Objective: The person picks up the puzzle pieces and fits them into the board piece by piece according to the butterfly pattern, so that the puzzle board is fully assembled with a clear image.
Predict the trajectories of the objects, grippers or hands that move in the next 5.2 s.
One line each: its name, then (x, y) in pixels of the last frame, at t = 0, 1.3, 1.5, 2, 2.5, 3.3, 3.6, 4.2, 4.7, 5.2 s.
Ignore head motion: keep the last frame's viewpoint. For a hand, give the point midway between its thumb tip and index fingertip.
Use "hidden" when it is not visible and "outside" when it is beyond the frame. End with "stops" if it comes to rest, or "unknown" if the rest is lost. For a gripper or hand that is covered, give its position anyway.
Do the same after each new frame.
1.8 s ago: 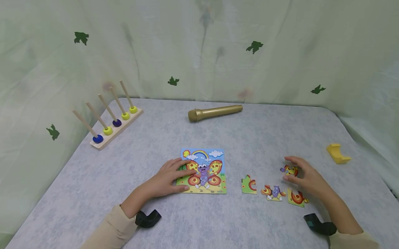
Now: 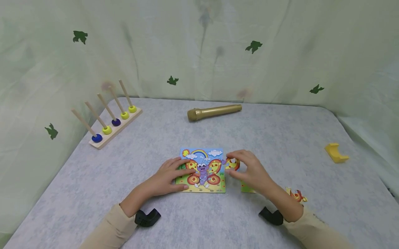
butterfly upper wing puzzle piece: (232, 165) (214, 167) (214, 167) (214, 168) (214, 168) stops
left hand: (187, 179) (190, 178) (193, 177) (197, 176) (190, 176) unknown
right hand: (221, 164) (202, 169) (202, 169) (206, 169) (207, 169) (211, 165) (225, 162) (242, 177) (241, 183) (239, 186)

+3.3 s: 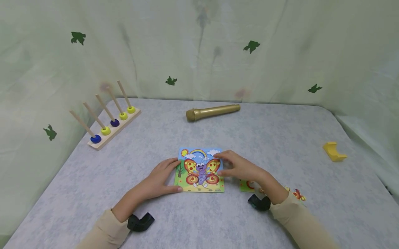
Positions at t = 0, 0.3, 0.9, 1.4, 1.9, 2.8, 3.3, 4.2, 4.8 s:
green puzzle piece with red arc: (247, 185) (247, 185) (247, 185) (246, 183) (245, 185) (247, 186) (237, 179) (192, 179) (190, 178)
right hand: (210, 165) (223, 162) (240, 177) (239, 182) (238, 186) (239, 188) (229, 181) (184, 179) (182, 176)

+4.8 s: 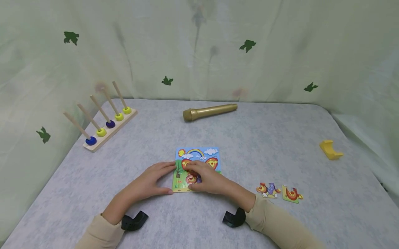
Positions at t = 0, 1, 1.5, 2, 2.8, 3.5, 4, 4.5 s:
right hand: (180, 177) (178, 177) (179, 177) (178, 180) (184, 170) (243, 169) (255, 179) (259, 188)

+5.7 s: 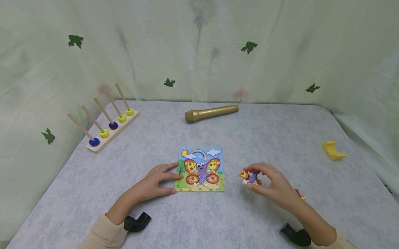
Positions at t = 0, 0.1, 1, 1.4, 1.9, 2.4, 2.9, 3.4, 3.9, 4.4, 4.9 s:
purple butterfly body puzzle piece: (250, 177) (241, 175) (202, 180) stops
right hand: (240, 178) (232, 176) (192, 181) (190, 181) (191, 181) (195, 180) (236, 171) (272, 176) (279, 186) (282, 190) (282, 194)

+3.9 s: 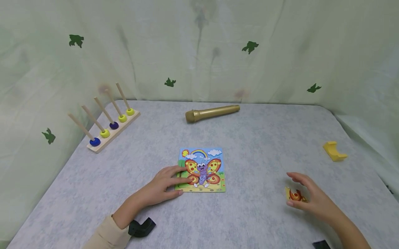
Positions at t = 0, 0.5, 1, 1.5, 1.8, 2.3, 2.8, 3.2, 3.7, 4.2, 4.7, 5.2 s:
red swirl lower wing puzzle piece: (295, 196) (295, 196) (295, 196) (293, 195) (282, 186) (240, 179) (220, 182) (219, 182) (216, 180) stops
right hand: (280, 186) (283, 191) (283, 194) (280, 193) (270, 185) (229, 180) (211, 184) (212, 182) (210, 182) (209, 181) stops

